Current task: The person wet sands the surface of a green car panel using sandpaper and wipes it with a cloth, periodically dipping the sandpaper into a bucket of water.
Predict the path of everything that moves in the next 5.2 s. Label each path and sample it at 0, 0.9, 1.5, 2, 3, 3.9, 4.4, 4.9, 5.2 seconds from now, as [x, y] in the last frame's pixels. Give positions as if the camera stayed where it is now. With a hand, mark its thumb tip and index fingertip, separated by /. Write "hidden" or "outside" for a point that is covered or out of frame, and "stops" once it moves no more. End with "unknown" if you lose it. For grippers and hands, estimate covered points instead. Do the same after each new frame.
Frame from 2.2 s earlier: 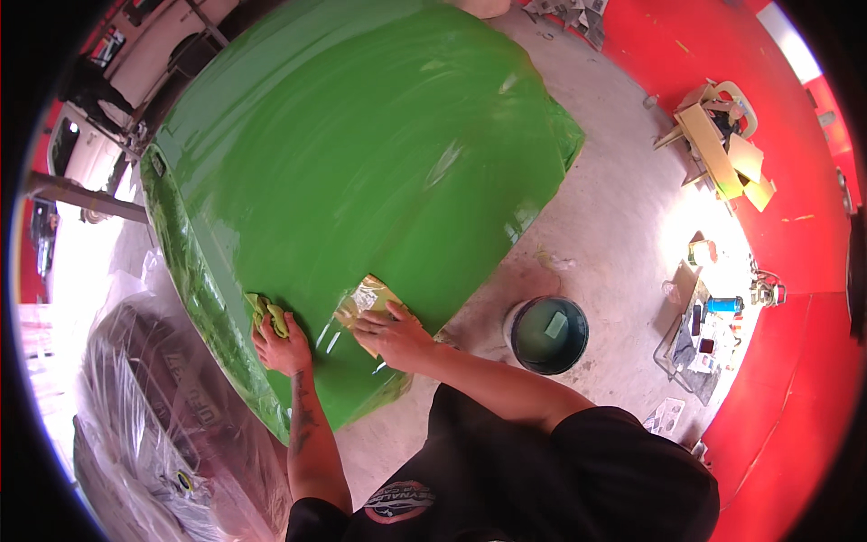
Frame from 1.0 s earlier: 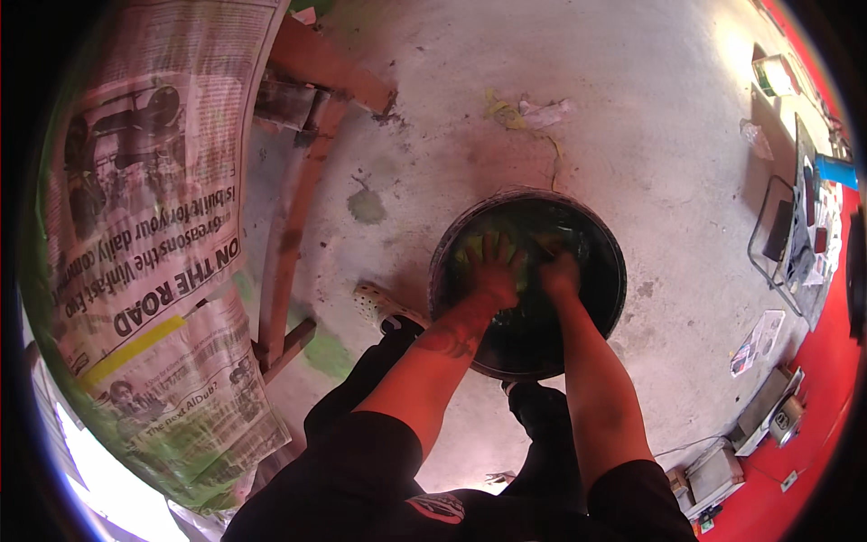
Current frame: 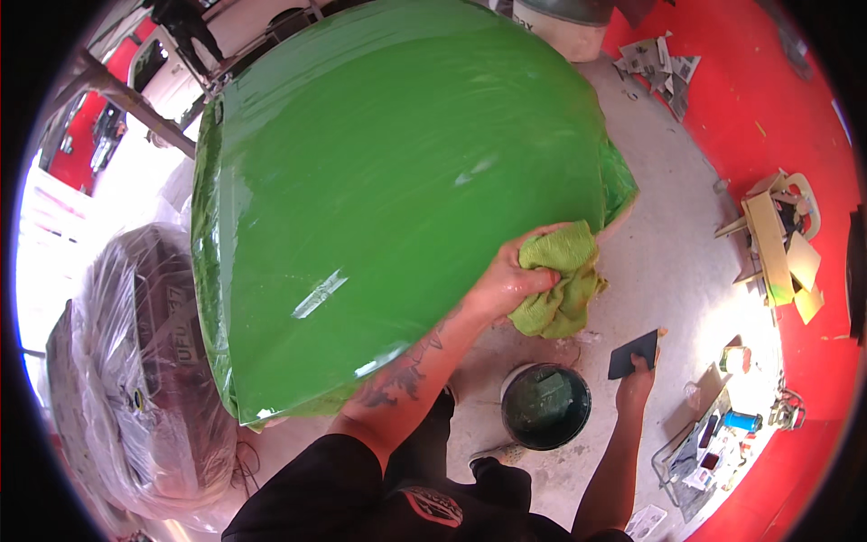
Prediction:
green cloth: [559, 282] [266, 270] [262, 293] [259, 299] [257, 300] [265, 300] [275, 288] [277, 282] [276, 279]
yellow-backed folded sandpaper: [634, 355] [463, 142] [453, 107] [317, 159] [358, 89] [385, 96] [296, 204] [471, 115] [322, 267]
left hand: [557, 278]/[566, 235] [278, 290]/[257, 263] [276, 309]/[250, 297] [271, 315]/[245, 303] [267, 316]/[243, 306] [282, 318]/[254, 304] [294, 308]/[264, 294] [297, 303]/[266, 289] [299, 301]/[268, 287]
right hand: [629, 361]/[636, 342] [423, 160]/[450, 134] [411, 129]/[431, 106] [300, 190]/[301, 163] [339, 105]/[344, 89] [363, 123]/[376, 98] [288, 226]/[290, 198] [436, 133]/[455, 110] [322, 300]/[313, 268]

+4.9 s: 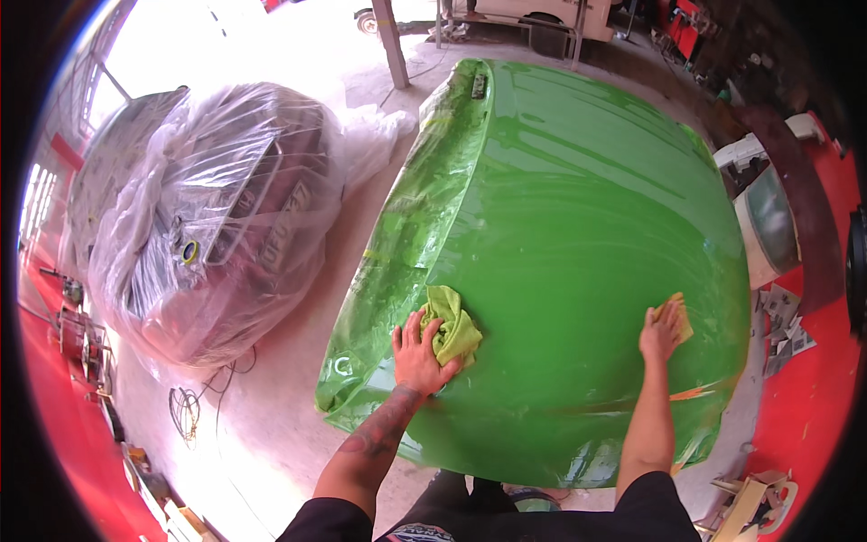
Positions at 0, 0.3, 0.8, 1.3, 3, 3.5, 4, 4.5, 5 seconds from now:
green cloth: [451, 327] [451, 321] [453, 323] [455, 321] [495, 309] [651, 336] [706, 317] [660, 363] [639, 408]
yellow-backed folded sandpaper: [673, 321] [497, 346] [600, 352] [677, 368] [696, 359] [711, 344] [716, 333] [720, 290] [717, 303]
left hand: [456, 359]/[436, 322] [458, 356]/[437, 320] [460, 355]/[439, 318] [461, 352]/[440, 315] [507, 332]/[490, 292] [654, 355]/[649, 327] [703, 329]/[708, 312] [664, 371]/[655, 366] [647, 401]/[630, 414]
right hand: [645, 312]/[666, 303] [478, 372]/[488, 339] [568, 364]/[594, 341] [642, 362]/[667, 346] [678, 352]/[694, 343] [698, 354]/[705, 333] [705, 354]/[711, 327] [713, 310]/[715, 287] [710, 332]/[713, 304]

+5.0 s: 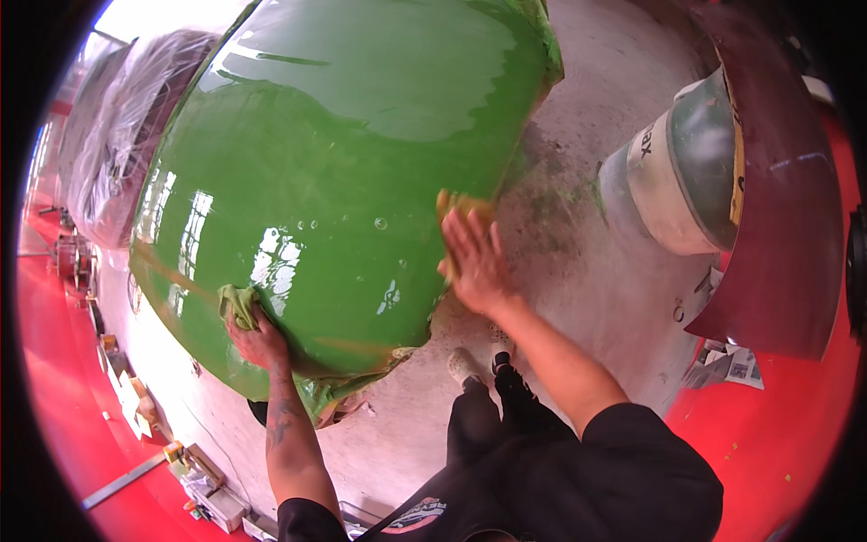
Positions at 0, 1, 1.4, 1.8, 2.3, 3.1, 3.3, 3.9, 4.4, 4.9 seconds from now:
green cloth: [240, 306] [251, 302] [248, 304] [251, 303] [254, 295] [251, 299] [247, 306] [254, 296] [246, 303] [250, 321]
yellow-backed folded sandpaper: [465, 224] [489, 182] [375, 123] [453, 173] [319, 107] [311, 156] [373, 210] [306, 178] [419, 237] [347, 212]
left hand: [253, 304]/[229, 307] [266, 307]/[238, 305] [268, 307]/[239, 303] [270, 307]/[239, 304] [275, 300]/[244, 297] [270, 302]/[241, 299] [265, 308]/[236, 306] [272, 301]/[241, 298] [263, 304]/[236, 306] [263, 325]/[235, 329]
right hand: [437, 266]/[443, 222] [453, 222]/[458, 176] [361, 164]/[373, 121] [437, 215]/[428, 169] [306, 146]/[306, 111] [303, 203]/[296, 163] [373, 256]/[353, 212] [299, 225]/[291, 183] [408, 282]/[394, 238] [336, 265]/[321, 215]

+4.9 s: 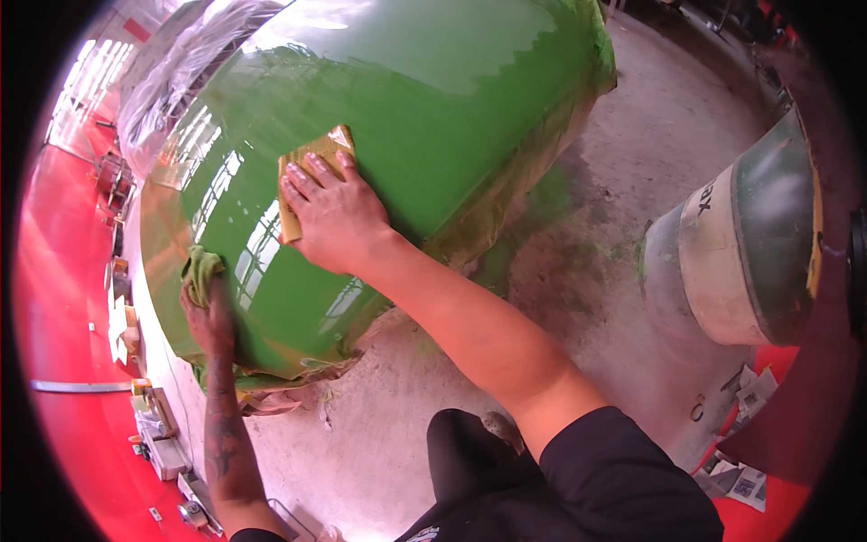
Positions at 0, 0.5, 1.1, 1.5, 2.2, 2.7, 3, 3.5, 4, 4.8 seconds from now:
green cloth: [202, 274] [173, 257] [183, 263] [187, 262] [186, 256] [188, 255] [190, 257] [215, 272] [236, 262] [192, 245]
yellow-backed folded sandpaper: [314, 179] [316, 121] [305, 134] [303, 142] [301, 156] [354, 209] [341, 186] [384, 266] [285, 217] [301, 280]
left hand: [209, 281]/[187, 276] [181, 259]/[174, 247] [191, 266]/[182, 256] [195, 264]/[186, 254] [195, 259]/[181, 249] [197, 257]/[182, 246] [201, 257]/[183, 251] [229, 278]/[201, 271] [252, 272]/[217, 260] [208, 257]/[189, 244]
right hand: [283, 235]/[286, 175] [268, 213]/[271, 166] [264, 219]/[267, 163] unknown

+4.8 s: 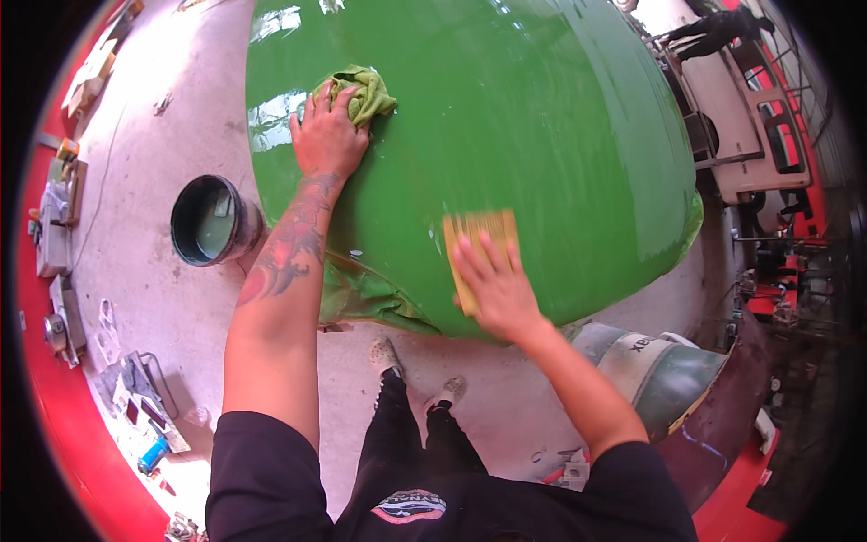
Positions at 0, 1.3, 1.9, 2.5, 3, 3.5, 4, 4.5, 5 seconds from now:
green cloth: [359, 95] [381, 91] [375, 93] [377, 93] [376, 93] [393, 123] [386, 130] [387, 136] [375, 137]
yellow-backed folded sandpaper: [481, 252] [494, 151] [464, 169] [523, 270] [543, 294] [537, 146] [469, 136] [558, 288] [533, 147]
left hand: [367, 124]/[357, 91] [386, 115]/[373, 82] [386, 117]/[371, 82] [385, 118]/[371, 85] [379, 117]/[365, 83] [394, 147]/[380, 112] [393, 161]/[376, 122] [389, 166]/[373, 129] [379, 165]/[364, 128]
right hand: [460, 296]/[457, 249] [468, 200]/[476, 151] [443, 219]/[442, 165] [495, 306]/[500, 258] [507, 323]/[521, 277] [504, 190]/[519, 147] [457, 186]/[448, 137] [543, 321]/[540, 282] [509, 182]/[518, 140]

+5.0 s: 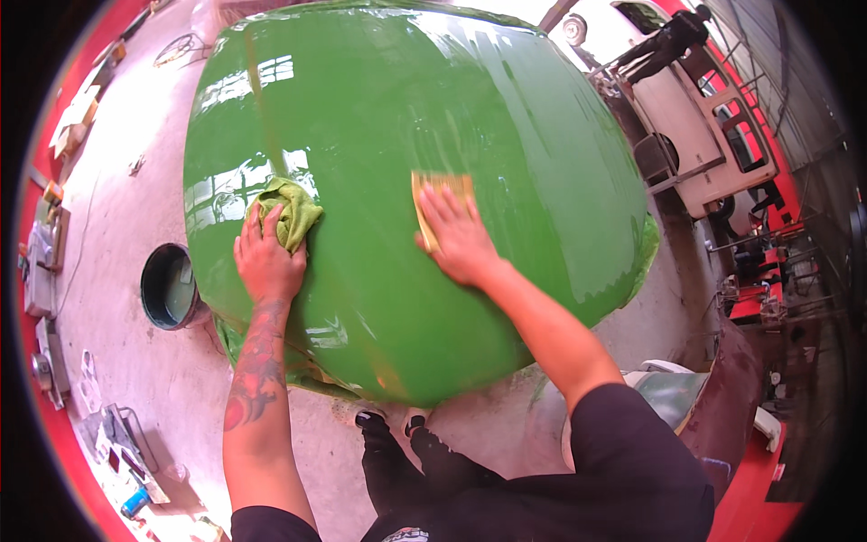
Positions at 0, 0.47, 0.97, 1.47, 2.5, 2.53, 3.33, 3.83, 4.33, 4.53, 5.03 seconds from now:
yellow-backed folded sandpaper: [443, 203] [498, 202] [528, 349] [523, 227] [554, 288] [555, 290] [512, 241] [491, 259] [465, 116] [467, 241] [433, 107]
left hand: [295, 240]/[277, 206] [296, 236]/[278, 204] [293, 239]/[275, 207] [280, 242]/[263, 207] [287, 246]/[268, 210] [286, 247]/[266, 211] [290, 249]/[271, 211] [293, 251]/[274, 214] [303, 243]/[282, 206] [300, 247]/[277, 210] [314, 241]/[290, 203]
right hand: [422, 243]/[428, 198] [471, 223]/[484, 185] [504, 377]/[513, 335] [493, 250]/[509, 213] unknown

